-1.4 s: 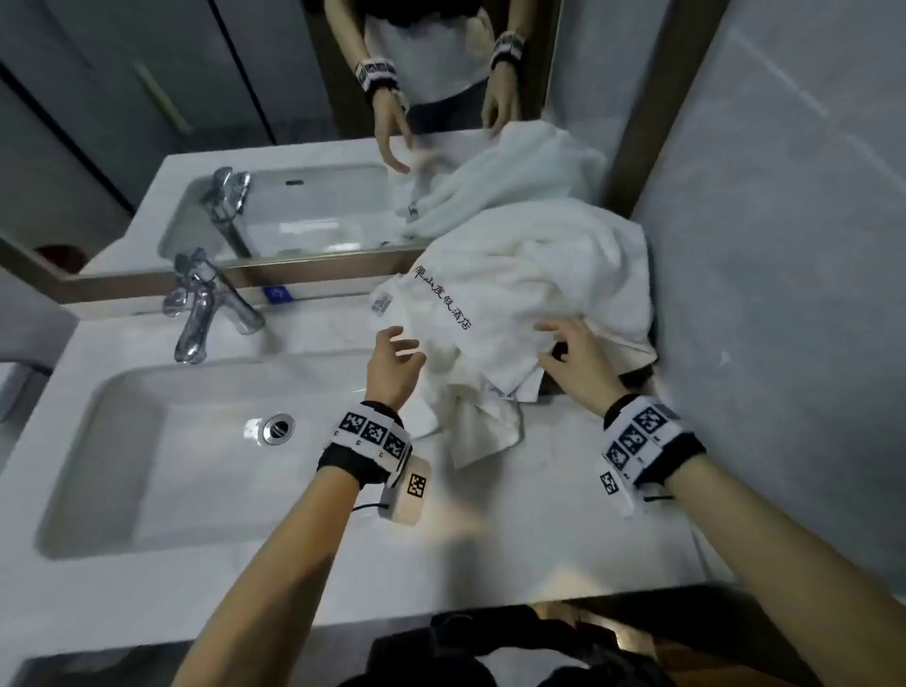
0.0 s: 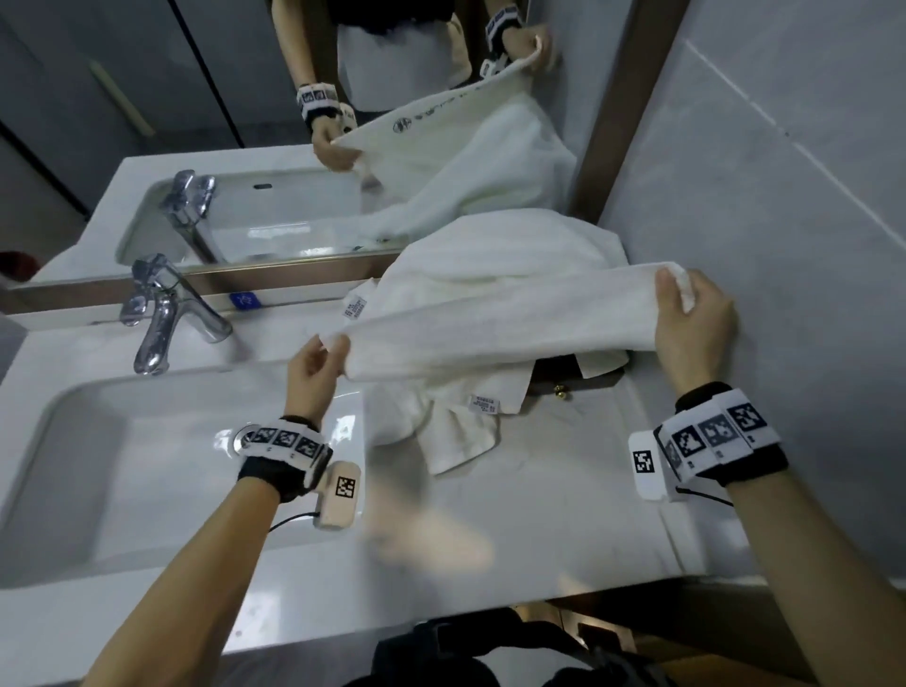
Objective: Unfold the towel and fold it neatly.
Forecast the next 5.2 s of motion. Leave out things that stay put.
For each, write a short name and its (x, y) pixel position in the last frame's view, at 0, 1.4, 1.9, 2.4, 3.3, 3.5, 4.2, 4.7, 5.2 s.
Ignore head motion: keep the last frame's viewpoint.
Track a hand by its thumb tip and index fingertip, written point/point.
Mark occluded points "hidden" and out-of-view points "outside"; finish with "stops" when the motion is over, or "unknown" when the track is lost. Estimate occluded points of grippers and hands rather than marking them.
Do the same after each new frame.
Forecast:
white towel: (503, 329) (467, 244) (444, 255) (409, 259) (420, 193) (420, 159) (456, 405) (482, 409) (509, 441)
left hand: (349, 340)/(349, 352) (403, 124)/(417, 121) (346, 97)/(360, 82) (289, 163)/(294, 134) (294, 201)/(279, 177) (302, 191)/(282, 167) (379, 330)/(376, 326) (435, 355)/(427, 352) (441, 385)/(444, 383)
right hand: (667, 274)/(662, 301) (496, 293)/(522, 222) (546, 183)/(546, 187) (553, 228)/(535, 185) (469, 103)/(461, 100) (465, 63)/(446, 71) (505, 441)/(510, 391) (542, 386)/(543, 371) (562, 429)/(576, 421)

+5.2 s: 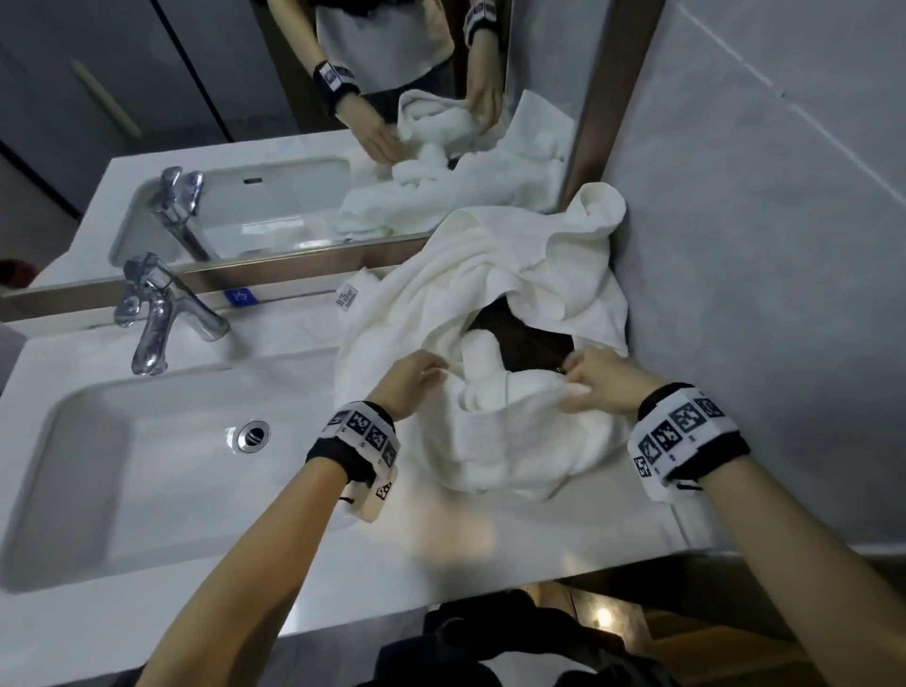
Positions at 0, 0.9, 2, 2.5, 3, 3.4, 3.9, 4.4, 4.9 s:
white towel: (510, 425) (513, 305) (473, 395) (459, 363) (410, 360) (391, 361) (373, 321) (414, 349) (442, 374)
left hand: (440, 372)/(443, 370) (400, 225)/(397, 235) (371, 348)/(368, 357) (389, 268)/(385, 278) (391, 241)/(390, 235) (304, 240)/(303, 236) (201, 224)/(199, 226) (293, 295)/(274, 299) (321, 382)/(312, 389)
right hand: (563, 411)/(577, 402) (641, 264)/(637, 272) (505, 327)/(504, 333) (463, 319)/(465, 287) (401, 332)/(364, 271) (410, 348)/(414, 350) (497, 268)/(505, 286) (531, 289)/(550, 296) (546, 316)/(552, 311)

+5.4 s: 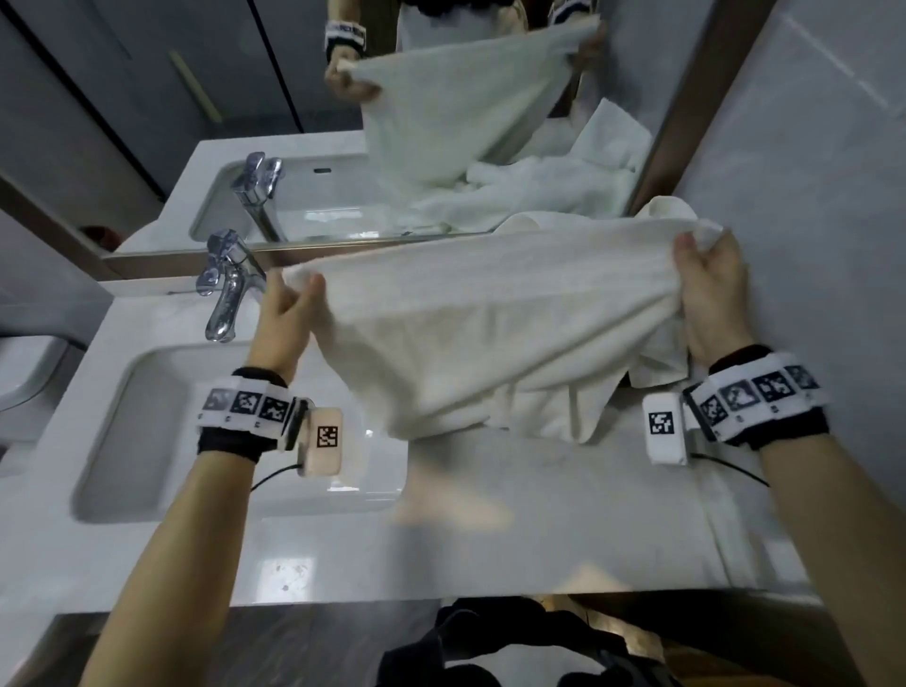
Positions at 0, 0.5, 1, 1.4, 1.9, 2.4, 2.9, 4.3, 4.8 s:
white towel: (495, 329) (537, 359) (533, 428) (550, 431) (546, 430) (522, 433) (521, 356) (520, 383) (521, 390)
left hand: (318, 278)/(310, 286) (356, 303)/(350, 291) (393, 398)/(401, 372) (508, 395)/(505, 385) (506, 388)/(499, 382) (408, 409)/(399, 410) (377, 287)/(367, 296) (397, 417)/(386, 432) (378, 384)/(369, 399)
right hand: (680, 232)/(676, 235) (712, 267)/(709, 268) (644, 396)/(650, 383) (652, 376)/(648, 371) (635, 378)/(636, 367) (631, 399)/(633, 388) (662, 260)/(667, 262) (640, 413)/(649, 426) (668, 395)/(669, 393)

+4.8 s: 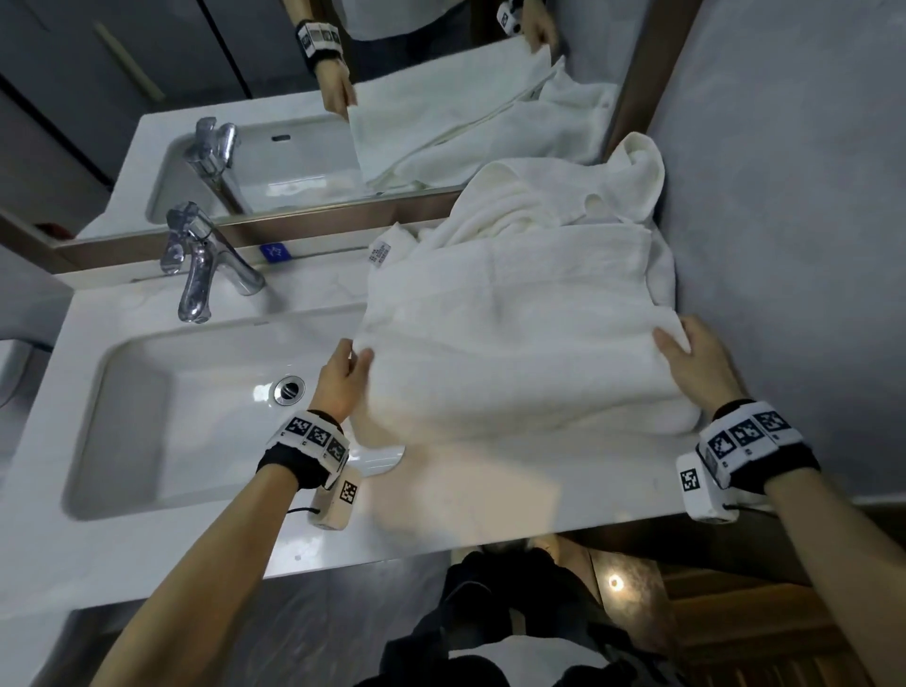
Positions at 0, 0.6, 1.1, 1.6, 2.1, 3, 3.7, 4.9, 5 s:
white towel: (512, 340) (512, 362) (517, 368) (519, 367) (517, 331) (503, 305) (504, 328) (516, 440) (514, 442)
left hand: (367, 350)/(360, 365) (385, 429)/(384, 430) (389, 478)/(360, 467) (379, 498)/(380, 478) (338, 357)/(344, 370) (363, 266)/(366, 278) (346, 299)/(352, 293) (345, 543)/(368, 519) (342, 551)/(370, 524)
right hand: (657, 329)/(658, 328) (651, 413)/(656, 422) (665, 470)/(674, 428) (683, 460)/(667, 443) (701, 320)/(695, 319) (646, 220)/(645, 228) (640, 267)/(645, 272) (702, 448)/(676, 437) (708, 472)/(680, 455)

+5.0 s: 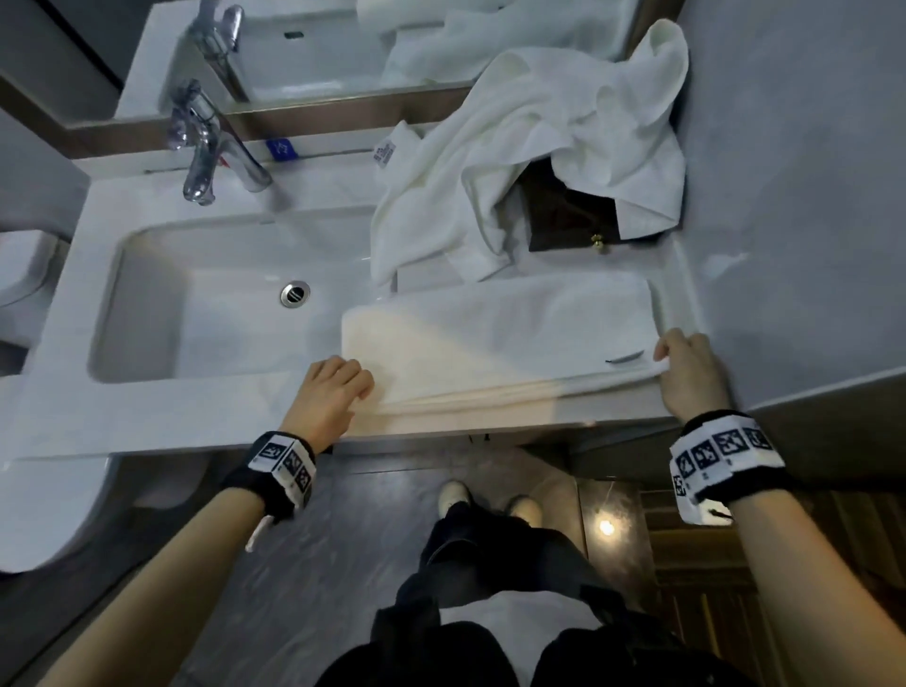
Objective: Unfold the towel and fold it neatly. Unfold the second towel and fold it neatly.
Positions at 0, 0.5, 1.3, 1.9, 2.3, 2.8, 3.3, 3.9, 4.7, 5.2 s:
white towel: (498, 340) (507, 347) (510, 359) (537, 332) (532, 329) (480, 323) (460, 323) (454, 338) (558, 320) (605, 283)
left hand: (330, 422)/(356, 400) (453, 416)/(454, 390) (498, 372)/(499, 336) (529, 385)/(514, 302) (448, 306)/(423, 265) (401, 348)/(393, 340) (365, 323)/(371, 310) (440, 328)/(417, 291) (541, 326)/(504, 277) (588, 288)/(550, 247)
right hand: (684, 377)/(660, 360) (585, 407)/(586, 377) (633, 377)/(644, 357) (656, 349)/(653, 327) (642, 305)/(650, 260) (432, 333)/(433, 273) (423, 372)/(407, 333) (466, 341)/(475, 291) (580, 312)/(586, 270) (627, 276)/(632, 240)

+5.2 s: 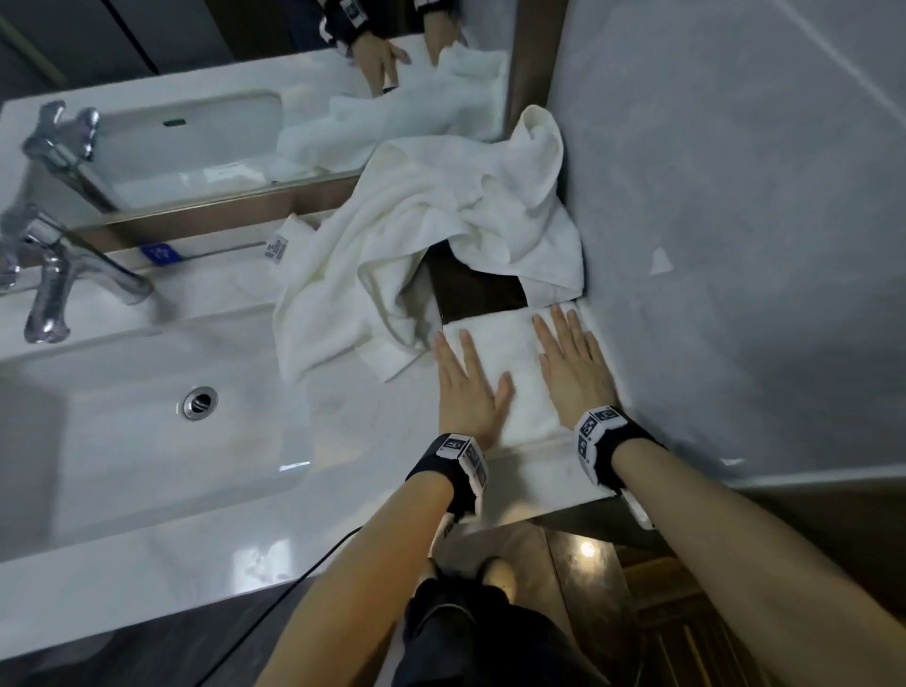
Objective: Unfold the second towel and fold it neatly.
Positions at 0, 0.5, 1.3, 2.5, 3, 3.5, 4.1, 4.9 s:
white towel: (432, 215) (432, 215) (448, 200) (395, 210) (444, 227) (449, 231) (376, 206) (426, 301)
left hand: (506, 373)/(461, 334) (443, 330)/(432, 290) (360, 251)/(354, 232) (189, 64)/(247, 89) (424, 248)/(382, 190) (381, 195)/(377, 183) (286, 190)/(290, 163) (289, 396)/(281, 400)
right hand: (543, 353)/(542, 315) (539, 316)/(552, 288) (547, 239)/(550, 237) (461, 258)/(477, 239) (487, 276)/(488, 241) (464, 288)/(476, 233) (404, 202)/(430, 151) (472, 229)/(467, 238)

